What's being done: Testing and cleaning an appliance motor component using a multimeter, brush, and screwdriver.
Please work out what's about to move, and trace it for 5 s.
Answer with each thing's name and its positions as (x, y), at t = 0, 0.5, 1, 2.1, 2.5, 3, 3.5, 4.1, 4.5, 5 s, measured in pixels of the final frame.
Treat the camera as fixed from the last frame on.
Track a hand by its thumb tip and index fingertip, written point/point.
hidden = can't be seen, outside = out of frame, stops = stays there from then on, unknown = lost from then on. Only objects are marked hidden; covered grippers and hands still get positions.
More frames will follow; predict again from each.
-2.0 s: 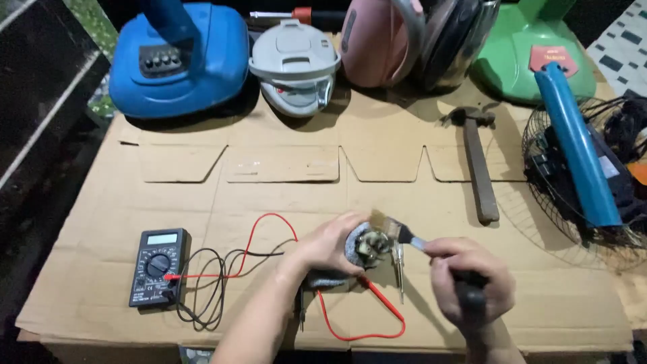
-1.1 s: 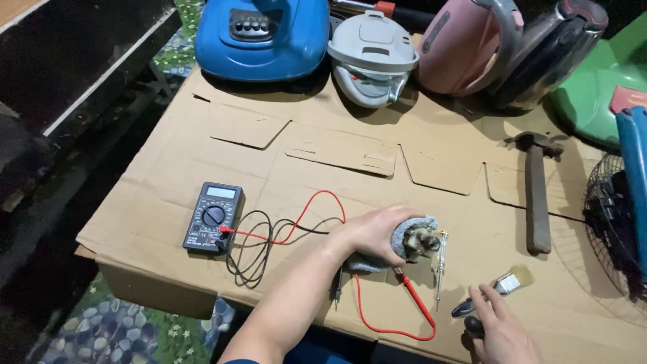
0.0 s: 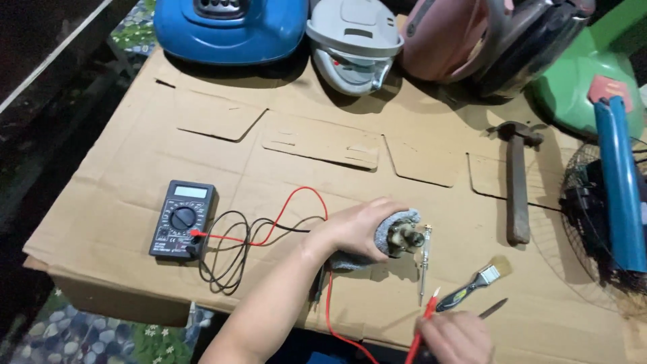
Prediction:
red test probe: (423, 326) (407, 300) (396, 293) (395, 281) (468, 298) (434, 277) (433, 277) (441, 277) (437, 269) (435, 272)
black-handled screwdriver: (479, 316) (430, 328) (460, 322) (448, 249) stops
left hand: (385, 259)/(408, 212) (381, 258)/(408, 213) (386, 255)/(410, 209) (381, 253)/(405, 208) (382, 255)/(408, 211) (380, 256)/(405, 208) (377, 255)/(402, 209) (385, 258)/(407, 210) (385, 258)/(407, 207) (379, 271)/(405, 198)
right hand: (418, 326)/(418, 320) (410, 308)/(408, 289) (426, 309)/(428, 297) (399, 311)/(388, 293) (468, 302)/(477, 316) (424, 274)/(437, 279) (425, 274)/(437, 282) (428, 275)/(438, 282) (427, 266)/(444, 273) (425, 271)/(435, 276)

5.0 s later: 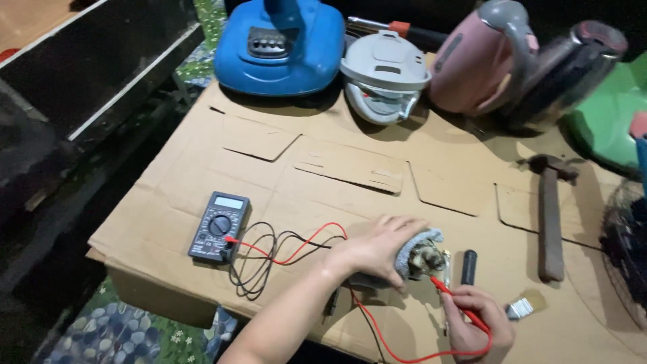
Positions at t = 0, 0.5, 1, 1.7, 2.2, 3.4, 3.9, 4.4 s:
black digital multimeter: (219, 227) (219, 227) (244, 229) (354, 227) (165, 217) (365, 235) (370, 239) (374, 238)
red test probe: (456, 301) (456, 306) (452, 300) (456, 310) (470, 340) (447, 315) (447, 308) (445, 305)
left hand: (396, 293)/(426, 222) (189, 241)/(159, 229) (241, 254)/(221, 223) (345, 248)/(340, 216) (156, 248)/(174, 220) (362, 252)/(364, 233) (368, 259)/(364, 233) (367, 263)/(366, 234)
right hand: (444, 299)/(455, 305) (442, 303)/(452, 307) (442, 301)/(452, 307) (448, 307)/(458, 314) (463, 335)/(479, 333) (436, 318)/(449, 324) (439, 309)/(448, 313) (437, 306)/(446, 308)

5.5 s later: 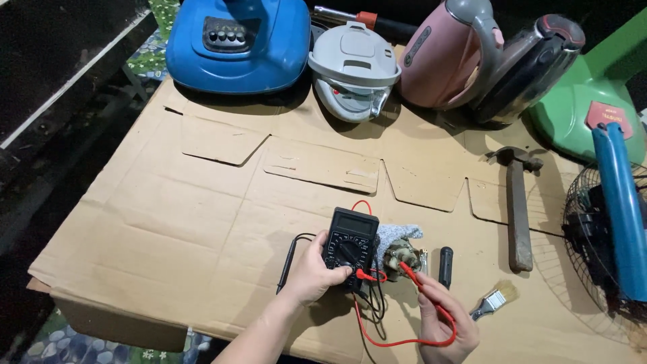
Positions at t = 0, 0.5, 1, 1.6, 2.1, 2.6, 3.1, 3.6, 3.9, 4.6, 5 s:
red test probe: (422, 286) (420, 284) (423, 285) (449, 276) (446, 272) (448, 271) (455, 294) (453, 295) (453, 294) (454, 292) (459, 302)
right hand: (418, 296)/(423, 288) (414, 293)/(418, 286) (421, 295)/(419, 287) (451, 279)/(458, 272) (445, 274)/(453, 266) (445, 269)/(455, 261) (455, 291)/(464, 293) (452, 292)/(460, 293) (448, 294)/(458, 293) (450, 291)/(458, 288) (458, 296)/(463, 291)

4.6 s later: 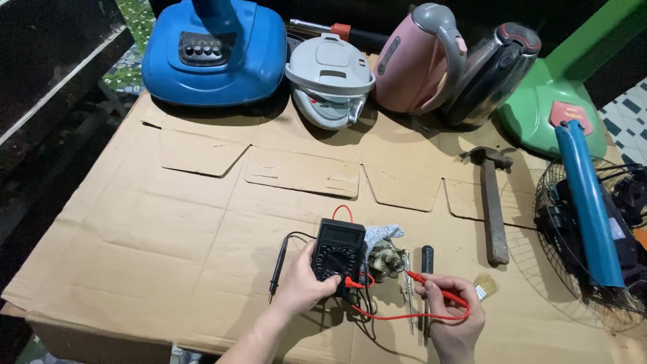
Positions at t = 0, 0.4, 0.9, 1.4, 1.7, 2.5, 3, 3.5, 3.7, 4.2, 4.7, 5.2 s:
red test probe: (434, 287) (439, 297) (446, 295) (440, 310) (412, 299) (416, 293) (405, 279) (403, 271) (396, 266) (418, 271) (429, 271) (435, 268)
right hand: (430, 286)/(437, 283) (438, 291)/(442, 286) (426, 295)/(435, 276) (483, 318)/(452, 299) (440, 310)/(419, 308) (445, 282)/(422, 295) (431, 281)/(412, 284) (425, 257)/(408, 267) (423, 261)/(406, 268) (449, 265)/(429, 278) (442, 267)/(429, 266) (440, 253)/(426, 265)

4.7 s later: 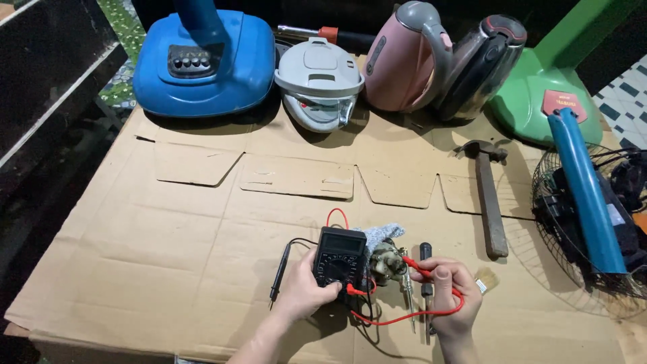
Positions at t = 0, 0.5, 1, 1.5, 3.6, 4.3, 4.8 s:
black digital multimeter: (339, 264) (341, 266) (337, 262) (296, 262) (179, 263) (224, 229) (299, 244)
red test probe: (425, 272) (431, 270) (453, 288) (469, 306) (404, 335) stops
black test probe: (279, 273) (279, 273) (279, 273) hidden (271, 285) (371, 329) (411, 309)
left hand: (333, 285)/(332, 255) (336, 287)/(334, 256) (339, 284)/(332, 252) (305, 287)/(294, 257) (218, 275)/(189, 252) (245, 247)/(217, 231) (305, 265)/(292, 236)
right hand: (441, 266)/(428, 266) (438, 252)/(424, 265) (435, 280)/(430, 277) (422, 300)/(433, 305) (279, 247)/(265, 223) (368, 338)/(365, 324) (409, 320)/(413, 314)

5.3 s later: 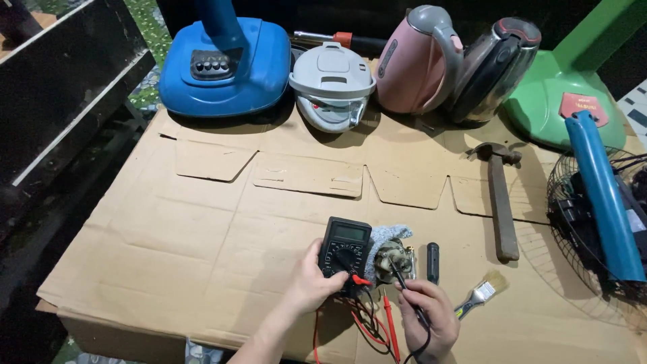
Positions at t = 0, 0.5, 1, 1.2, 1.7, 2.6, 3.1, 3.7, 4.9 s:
black digital multimeter: (345, 256) (348, 257) (346, 256) (339, 254) (323, 259) (323, 261) (319, 260) (321, 261) (325, 261)
black test probe: (407, 294) (405, 292) (411, 289) (430, 284) (443, 287) (435, 274) (444, 294) (438, 297) (427, 304)
left hand: (341, 276)/(336, 247) (345, 276)/(340, 248) (342, 278)/(334, 239) (332, 275)/(327, 237) (311, 248)/(323, 242) (296, 242)/(321, 239) (296, 241)/(320, 238) stops
right hand: (398, 298)/(403, 295) (398, 297)/(402, 294) (402, 295)/(405, 290) (419, 291)/(427, 287) (444, 291)/(450, 285) (427, 278)/(432, 278) (440, 294)/(447, 296) (432, 300)/(440, 301) (421, 308)/(430, 311)

